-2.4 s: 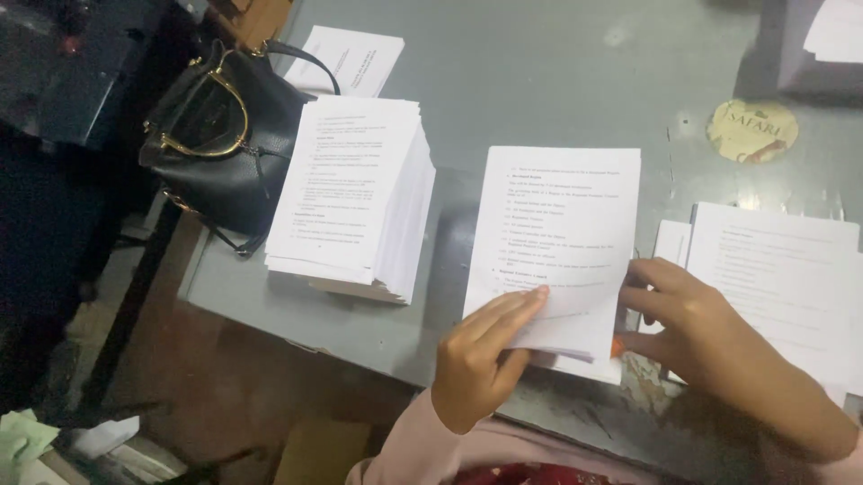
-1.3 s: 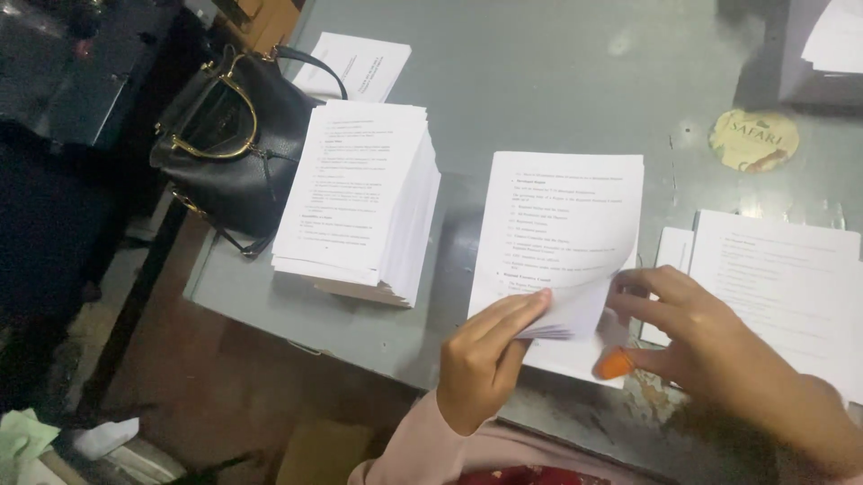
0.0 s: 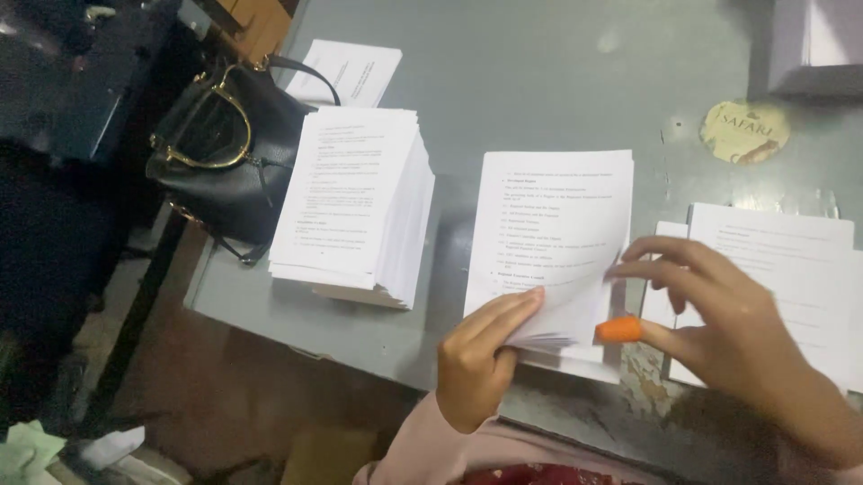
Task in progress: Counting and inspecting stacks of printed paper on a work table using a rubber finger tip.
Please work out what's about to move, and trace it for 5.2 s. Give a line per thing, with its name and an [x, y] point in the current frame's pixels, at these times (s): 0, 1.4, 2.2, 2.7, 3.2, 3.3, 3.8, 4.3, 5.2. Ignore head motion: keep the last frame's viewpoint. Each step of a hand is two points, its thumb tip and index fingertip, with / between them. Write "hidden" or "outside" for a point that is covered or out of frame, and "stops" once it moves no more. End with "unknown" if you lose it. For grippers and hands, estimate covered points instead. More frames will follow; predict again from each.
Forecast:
left hand: [491, 338]/[538, 298] [539, 340]/[543, 303] [506, 324]/[538, 300] [504, 331]/[540, 301] [508, 340]/[543, 304] [499, 336]/[540, 303] [530, 325]/[548, 303] [578, 382]/[551, 304] [515, 332]/[552, 300]
right hand: [615, 330]/[614, 281] [615, 323]/[599, 292] [626, 367]/[624, 296] [629, 341]/[623, 285] [613, 330]/[608, 282] [661, 325]/[628, 286] [590, 347]/[599, 292] [610, 311]/[619, 282] [603, 327]/[608, 308]

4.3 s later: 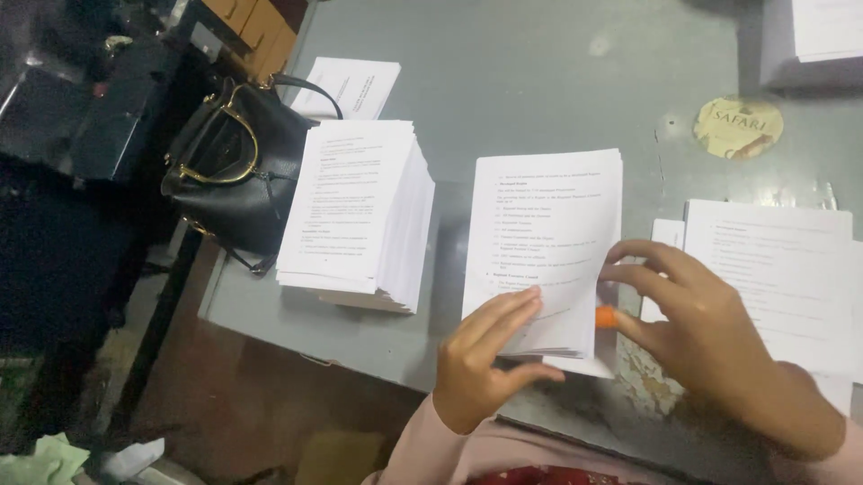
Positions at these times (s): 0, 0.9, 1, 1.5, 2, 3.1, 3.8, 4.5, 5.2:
thin batch of printed sheets: [542, 253] [546, 247] [551, 255] [535, 259] [526, 281] outside outside [777, 466] [852, 434]
left hand: [568, 378]/[539, 303] [506, 331]/[539, 299] [566, 368]/[545, 305] [516, 341]/[531, 309] [498, 398]/[526, 326] [649, 431]/[659, 429] [648, 456]/[670, 448] [623, 427]/[654, 402] [690, 417]/[690, 397]
right hand: [600, 309]/[607, 281] [597, 326]/[601, 307] [601, 312]/[598, 284] [598, 297]/[567, 306] [549, 344]/[541, 363] outside outside/[840, 476] [838, 483]/[851, 438] outside

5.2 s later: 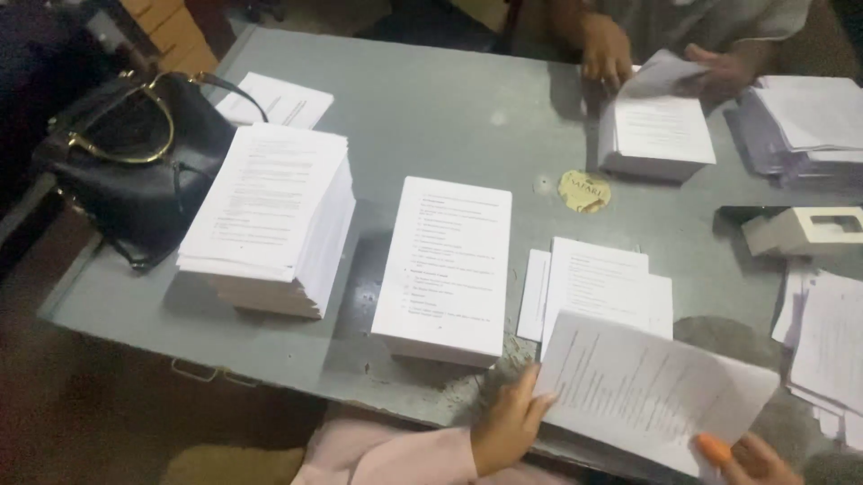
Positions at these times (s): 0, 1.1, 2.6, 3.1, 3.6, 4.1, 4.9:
thin batch of printed sheets: [651, 395] [605, 307] [596, 309] [599, 303] stops
left hand: [555, 396]/[555, 382] [592, 380]/[598, 369] [578, 367]/[592, 348] [470, 354]/[480, 326] [487, 351]/[462, 292] [434, 308]/[459, 284] [456, 303]/[458, 281]
right hand: [696, 437]/[714, 424] [652, 341]/[666, 328] [697, 342]/[693, 329] [571, 388]/[569, 349] [495, 351]/[469, 306] [504, 298]/[501, 253] [492, 336]/[484, 300]

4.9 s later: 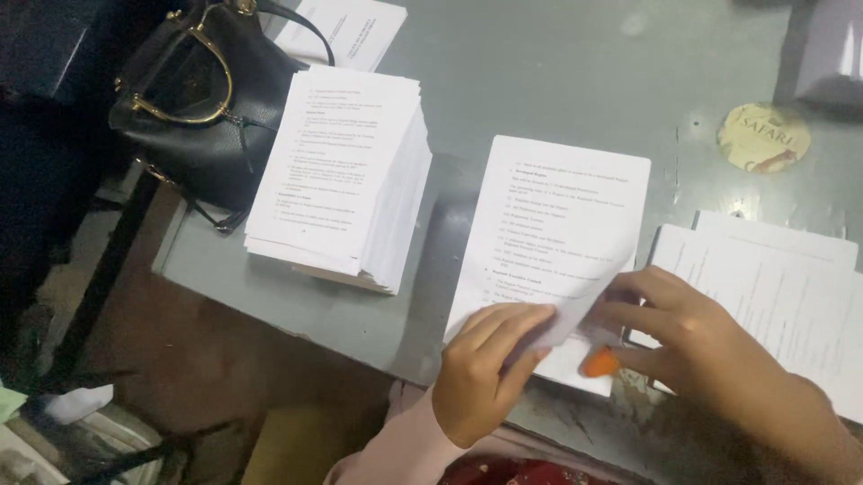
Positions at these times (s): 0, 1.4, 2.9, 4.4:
left hand: [546, 344]/[551, 311] [567, 374]/[554, 315] [536, 352]/[552, 311] [521, 334]/[548, 308]
right hand: [591, 369]/[585, 321] [593, 352]/[591, 299] [586, 367]/[581, 316] [586, 361]/[597, 329]

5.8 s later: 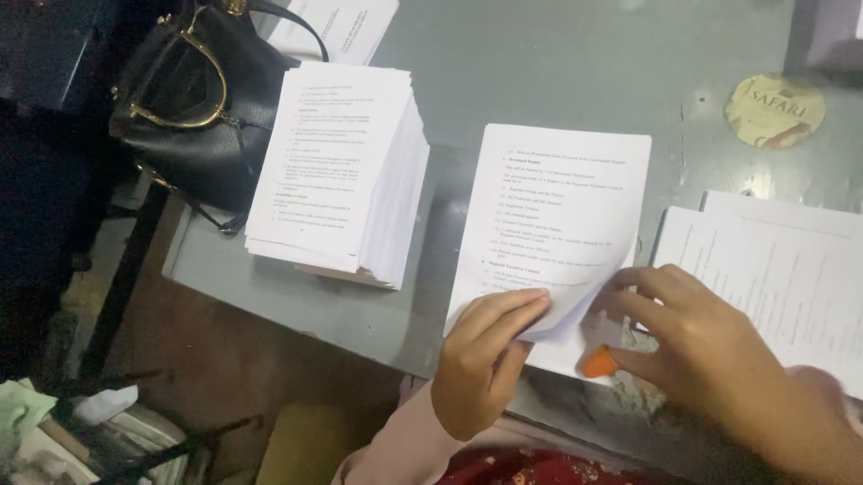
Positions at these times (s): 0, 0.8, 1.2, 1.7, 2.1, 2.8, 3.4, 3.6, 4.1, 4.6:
left hand: [515, 331]/[545, 299] [511, 328]/[545, 300] [522, 338]/[547, 303] [527, 328]/[547, 299] [524, 328]/[548, 302] [524, 323]/[546, 298] [518, 330]/[547, 299] [523, 339]/[548, 300] [528, 331]/[545, 298] [577, 375]/[553, 303]
right hand: [596, 356]/[606, 318] [633, 353]/[643, 323] [604, 329]/[609, 292] [596, 319]/[602, 285] [733, 338]/[704, 326] [757, 355]/[745, 358] [590, 345]/[571, 276] [606, 332]/[600, 281] [580, 350]/[592, 250] [607, 333]/[591, 278]

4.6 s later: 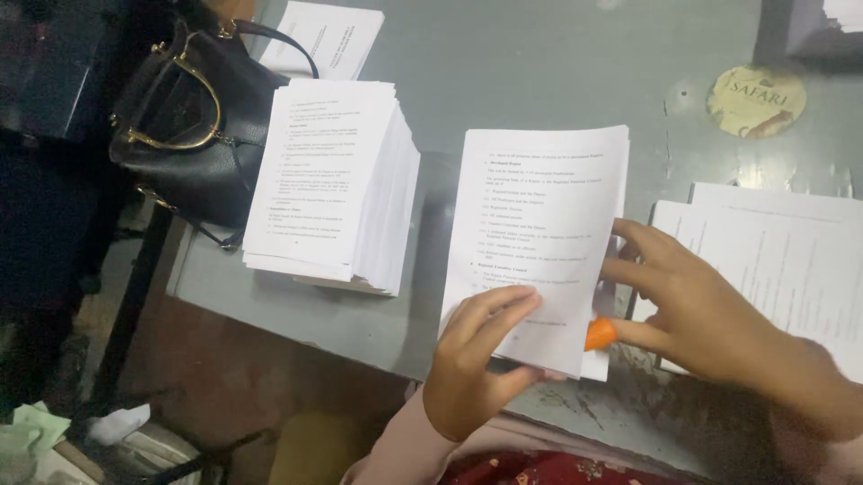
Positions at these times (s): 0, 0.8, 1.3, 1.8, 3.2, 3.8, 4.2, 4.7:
thin batch of printed sheets: [534, 248] [534, 235] [536, 248] [536, 238] [500, 265] outside outside [775, 456]
left hand: [564, 371]/[535, 301] [507, 328]/[528, 296] [529, 351]/[535, 301] [512, 330]/[530, 295] [457, 403]/[511, 361] [566, 478]/[599, 424] [648, 441]/[678, 454] [644, 423]/[664, 424]
right hand: [595, 329]/[576, 275] [604, 376]/[577, 264] [593, 307]/[574, 243] [586, 352]/[581, 262] [526, 338]/[531, 327] outside outside [829, 469]/[826, 448]

